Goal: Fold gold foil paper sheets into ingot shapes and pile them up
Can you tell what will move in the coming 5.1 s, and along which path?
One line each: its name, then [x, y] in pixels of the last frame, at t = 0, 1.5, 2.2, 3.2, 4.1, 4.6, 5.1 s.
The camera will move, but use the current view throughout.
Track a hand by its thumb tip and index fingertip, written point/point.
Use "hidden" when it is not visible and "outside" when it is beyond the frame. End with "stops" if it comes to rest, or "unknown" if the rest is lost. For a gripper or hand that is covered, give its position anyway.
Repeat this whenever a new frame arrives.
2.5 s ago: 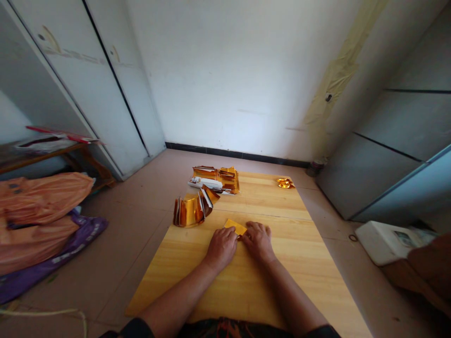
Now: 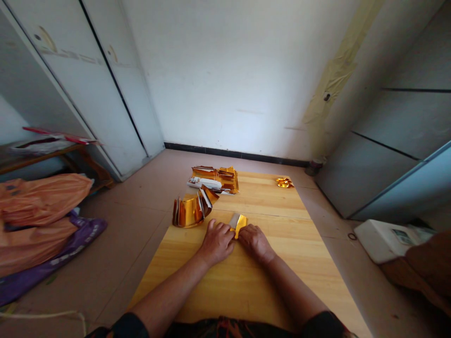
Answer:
left hand: [232, 241]/[236, 236] [228, 242]/[234, 237] [228, 241]/[235, 236] [231, 243]/[235, 237] [228, 230]/[226, 235] [231, 237]/[229, 237] [233, 238]/[230, 236]

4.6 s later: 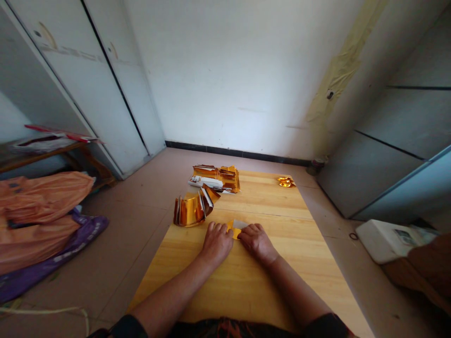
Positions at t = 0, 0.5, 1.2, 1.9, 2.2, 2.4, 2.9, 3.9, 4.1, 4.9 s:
right hand: [240, 238]/[239, 240] [239, 236]/[241, 241] [241, 237]/[243, 240] [244, 231]/[245, 233] [245, 230]/[245, 232] [244, 228]/[245, 230] [242, 228]/[245, 228] [247, 226]/[245, 226] [246, 227]/[244, 226] [238, 237]/[235, 235]

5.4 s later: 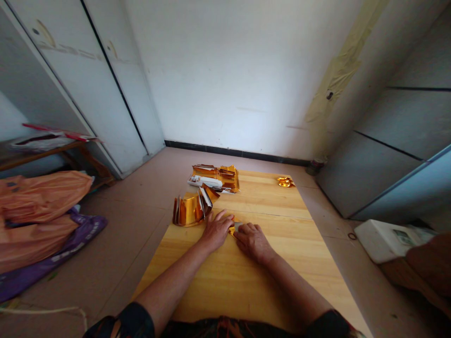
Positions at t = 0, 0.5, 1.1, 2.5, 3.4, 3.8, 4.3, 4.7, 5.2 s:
left hand: [228, 227]/[235, 226] [230, 229]/[235, 228] [230, 234]/[235, 231] [226, 240]/[234, 240] [226, 242]/[234, 235] [224, 242]/[232, 240] [223, 242]/[233, 235] [224, 242]/[232, 238] [224, 243]/[235, 235]
right hand: [238, 240]/[234, 236] [236, 244]/[232, 236] [236, 242]/[231, 234] [240, 239]/[240, 239] [239, 238]/[235, 238] [238, 239]/[237, 239] [236, 232]/[236, 233] stops

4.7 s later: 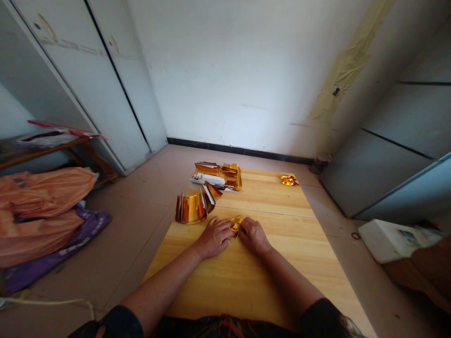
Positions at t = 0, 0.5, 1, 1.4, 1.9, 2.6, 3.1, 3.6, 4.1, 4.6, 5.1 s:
left hand: [227, 240]/[235, 236] [227, 241]/[238, 233] [233, 241]/[240, 233] [238, 239]/[240, 236] [231, 235]/[237, 235] [234, 236]/[238, 235] [232, 233]/[235, 234] [234, 232]/[239, 230] [233, 231]/[239, 231] stops
right hand: [240, 229]/[240, 231] [240, 229]/[240, 232] [246, 227]/[244, 231] [243, 235]/[240, 238] [245, 233]/[242, 238] [249, 234]/[244, 232] [240, 235]/[238, 237] [241, 232]/[241, 235] [246, 229]/[243, 231] [243, 234]/[243, 234] [242, 232]/[242, 233]

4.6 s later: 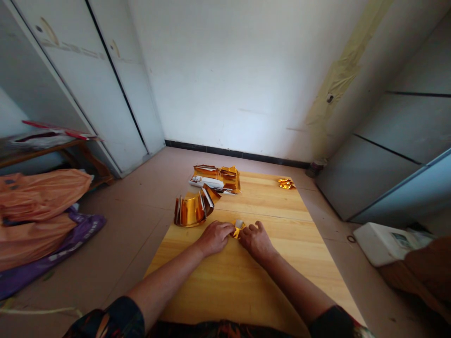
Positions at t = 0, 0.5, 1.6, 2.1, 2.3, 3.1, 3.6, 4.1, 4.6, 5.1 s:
left hand: [227, 235]/[236, 234] [229, 232]/[236, 235] [231, 227]/[237, 226] [228, 225]/[236, 217] [228, 225]/[236, 215] [228, 224]/[234, 212] [228, 223]/[233, 219] [229, 222]/[236, 222] [229, 222]/[235, 223] [228, 222]/[231, 223]
right hand: [242, 237]/[242, 237] [240, 235]/[240, 236] [245, 228]/[244, 230] [248, 226]/[246, 228] [248, 227]/[246, 230] [247, 226]/[247, 234] [250, 227]/[248, 229] [251, 228]/[248, 227] [247, 225]/[244, 227] [244, 224]/[241, 227]

